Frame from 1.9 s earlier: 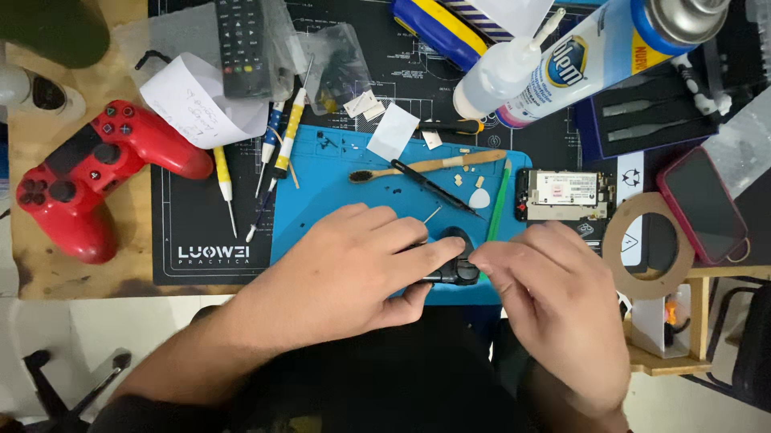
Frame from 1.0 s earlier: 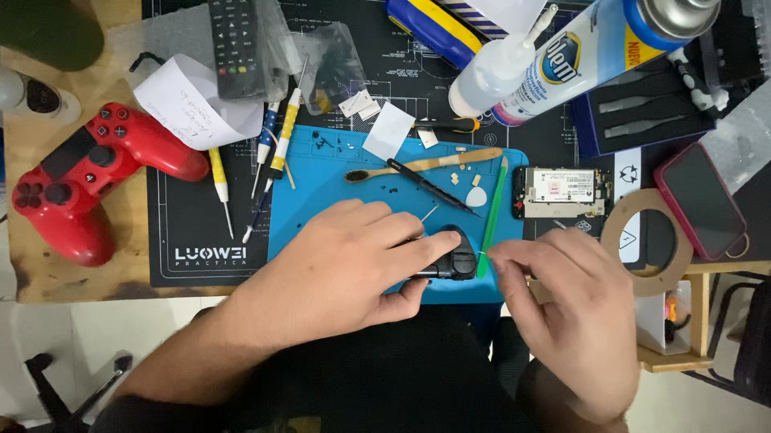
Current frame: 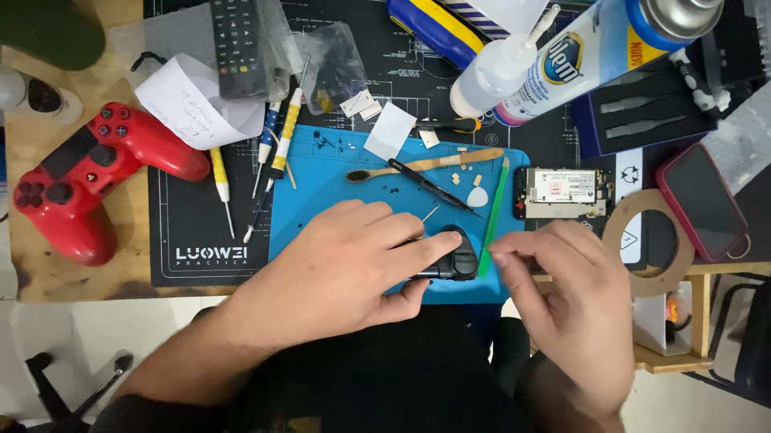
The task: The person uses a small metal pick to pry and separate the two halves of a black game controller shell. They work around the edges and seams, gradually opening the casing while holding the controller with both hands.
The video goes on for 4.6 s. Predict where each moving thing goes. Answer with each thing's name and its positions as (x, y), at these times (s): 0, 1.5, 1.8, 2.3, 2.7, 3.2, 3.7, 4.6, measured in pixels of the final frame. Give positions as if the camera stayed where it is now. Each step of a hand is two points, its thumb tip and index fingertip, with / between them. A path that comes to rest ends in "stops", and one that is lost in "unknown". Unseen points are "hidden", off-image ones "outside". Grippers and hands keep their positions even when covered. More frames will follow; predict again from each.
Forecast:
black game controller: (437, 261) (438, 263) (437, 263) (438, 264) (438, 263) (437, 265) (439, 262) (390, 262)
small thin metal pick: (489, 253) (475, 258) (487, 264) (485, 251) (487, 252) (489, 253) (488, 260) (395, 282)
left hand: (420, 279)/(454, 240) (421, 282)/(454, 242) (419, 283)/(452, 241) (420, 282)/(453, 241) (420, 281)/(455, 241) (418, 280)/(452, 242) (419, 282)/(456, 241) (384, 292)/(364, 237)
right hand: (500, 253)/(494, 250) (495, 266)/(491, 257) (502, 266)/(496, 262) (497, 257)/(496, 251) (499, 258)/(498, 250) (500, 258)/(501, 254) (506, 262)/(501, 257) (419, 284)/(413, 276)

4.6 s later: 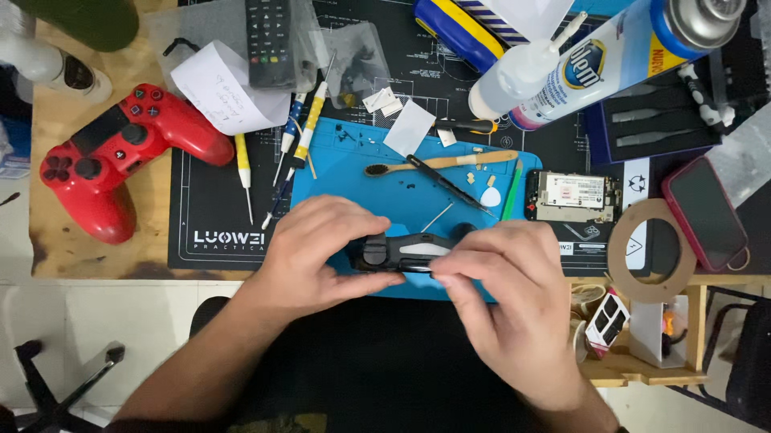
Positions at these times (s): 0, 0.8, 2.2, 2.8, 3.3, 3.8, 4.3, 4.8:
black game controller: (412, 251) (394, 248) stops
small thin metal pick: (419, 269) (380, 237) stops
right hand: (443, 272)/(436, 265) (409, 247)/(397, 241) (399, 237)/(400, 245) (400, 238)/(397, 243) (396, 240)/(394, 244) (402, 239)/(398, 243) (396, 240)/(394, 237) (393, 239)/(391, 240)

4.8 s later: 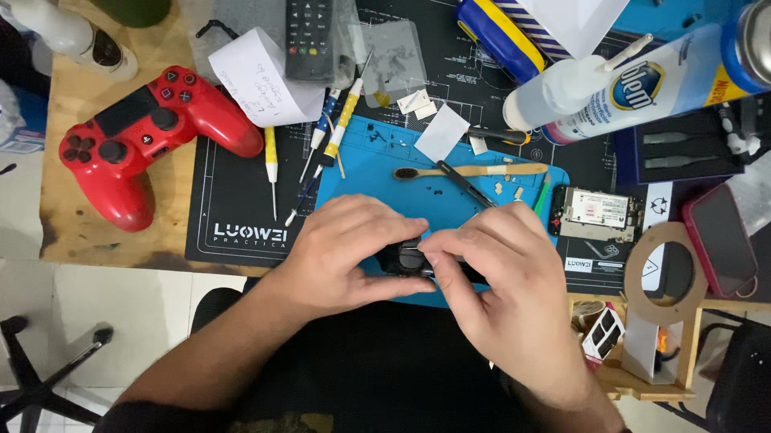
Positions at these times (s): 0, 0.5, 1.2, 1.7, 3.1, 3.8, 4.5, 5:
black game controller: (420, 259) (421, 258) (422, 258) (428, 259) (436, 253) (422, 254) stops
small thin metal pick: (412, 248) (414, 247) (416, 241) (429, 241) (449, 227) (415, 244) stops
left hand: (432, 291)/(425, 230) (433, 291)/(424, 230) (432, 290)/(423, 230) (433, 293)/(424, 230) (396, 277)/(398, 210) (428, 282)/(423, 227) stops
right hand: (430, 249)/(426, 250) (437, 247)/(432, 249) (441, 242)/(433, 246) (451, 242)/(444, 249) (462, 226)/(459, 230) (440, 247)/(433, 242) (438, 250)/(430, 247) (442, 248)/(434, 249)

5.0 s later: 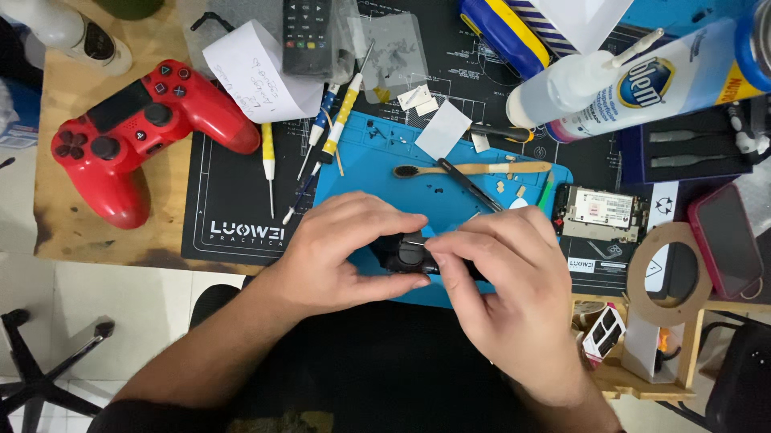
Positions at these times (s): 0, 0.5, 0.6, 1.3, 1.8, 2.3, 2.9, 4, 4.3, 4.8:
right hand: (442, 249)/(433, 249) (440, 251)/(431, 248) (444, 254)/(430, 248) (441, 250)/(430, 246) (441, 250)/(431, 249) (446, 250)/(431, 249) (439, 252)/(432, 248) (430, 242)/(432, 253) stops

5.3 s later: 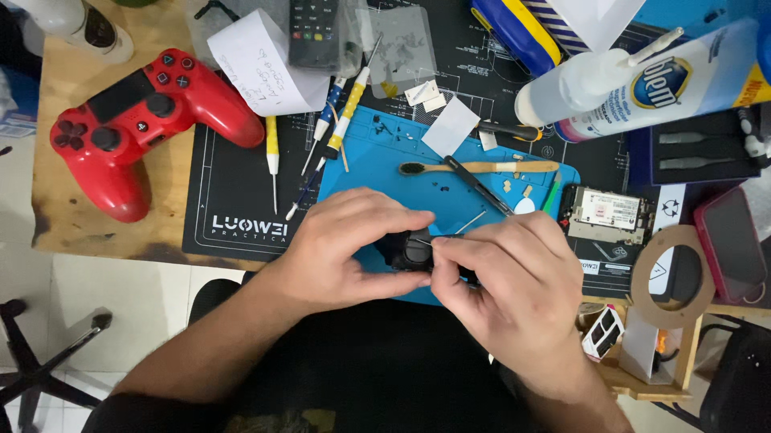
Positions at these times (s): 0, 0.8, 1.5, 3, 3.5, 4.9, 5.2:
black game controller: (426, 253) (426, 253) (425, 253) (424, 252) (426, 253) (456, 251) (461, 246)
small thin metal pick: (422, 242) (422, 241) (420, 240) (419, 238) (418, 236) (468, 253) (494, 256)
left hand: (431, 278)/(431, 221) (430, 279)/(429, 222) (432, 280)/(430, 221) (432, 279)/(430, 220) (432, 279)/(430, 218) (431, 273)/(429, 212) (429, 272)/(425, 197)
right hand: (441, 239)/(441, 250) (445, 237)/(441, 249) (439, 239)/(440, 244) (440, 233)/(436, 241) (440, 241)/(431, 233) (495, 265)/(491, 270) (518, 258)/(509, 256)

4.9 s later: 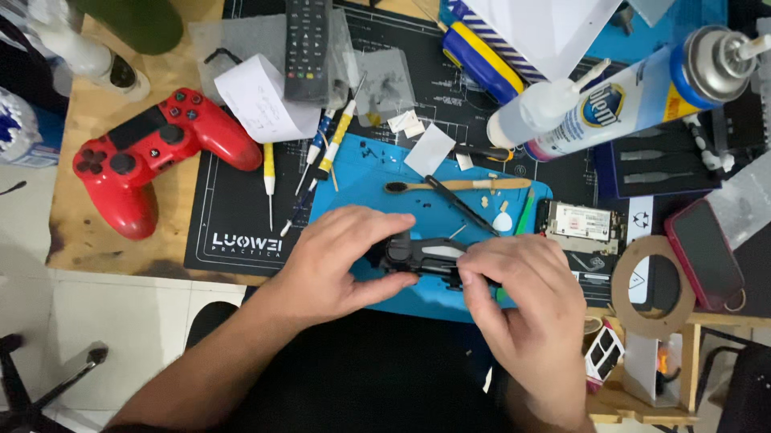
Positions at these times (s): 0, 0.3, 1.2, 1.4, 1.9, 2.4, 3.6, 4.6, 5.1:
black game controller: (434, 257) (439, 253) (443, 278) (440, 278) (437, 280) (432, 278) (436, 262) (435, 266) (430, 269)
small thin metal pick: (443, 257) (467, 259) (462, 277) (459, 278) (454, 284) (456, 285) (447, 283) (455, 267) (446, 265)
left hand: (414, 280)/(409, 223) (413, 280)/(406, 211) (416, 318)/(422, 270) (419, 313)/(419, 272) (411, 303)/(422, 272) (403, 308)/(414, 262) (420, 303)/(420, 238) (420, 300)/(422, 235) (415, 297)/(420, 246)
right hand: (467, 266)/(464, 272) (488, 260)/(480, 259) (481, 275)/(478, 278) (475, 278)/(473, 280) (468, 283)/(466, 282) (471, 284)/(469, 281) (463, 284)/(461, 284) (470, 270)/(466, 272) (462, 271)/(458, 267)

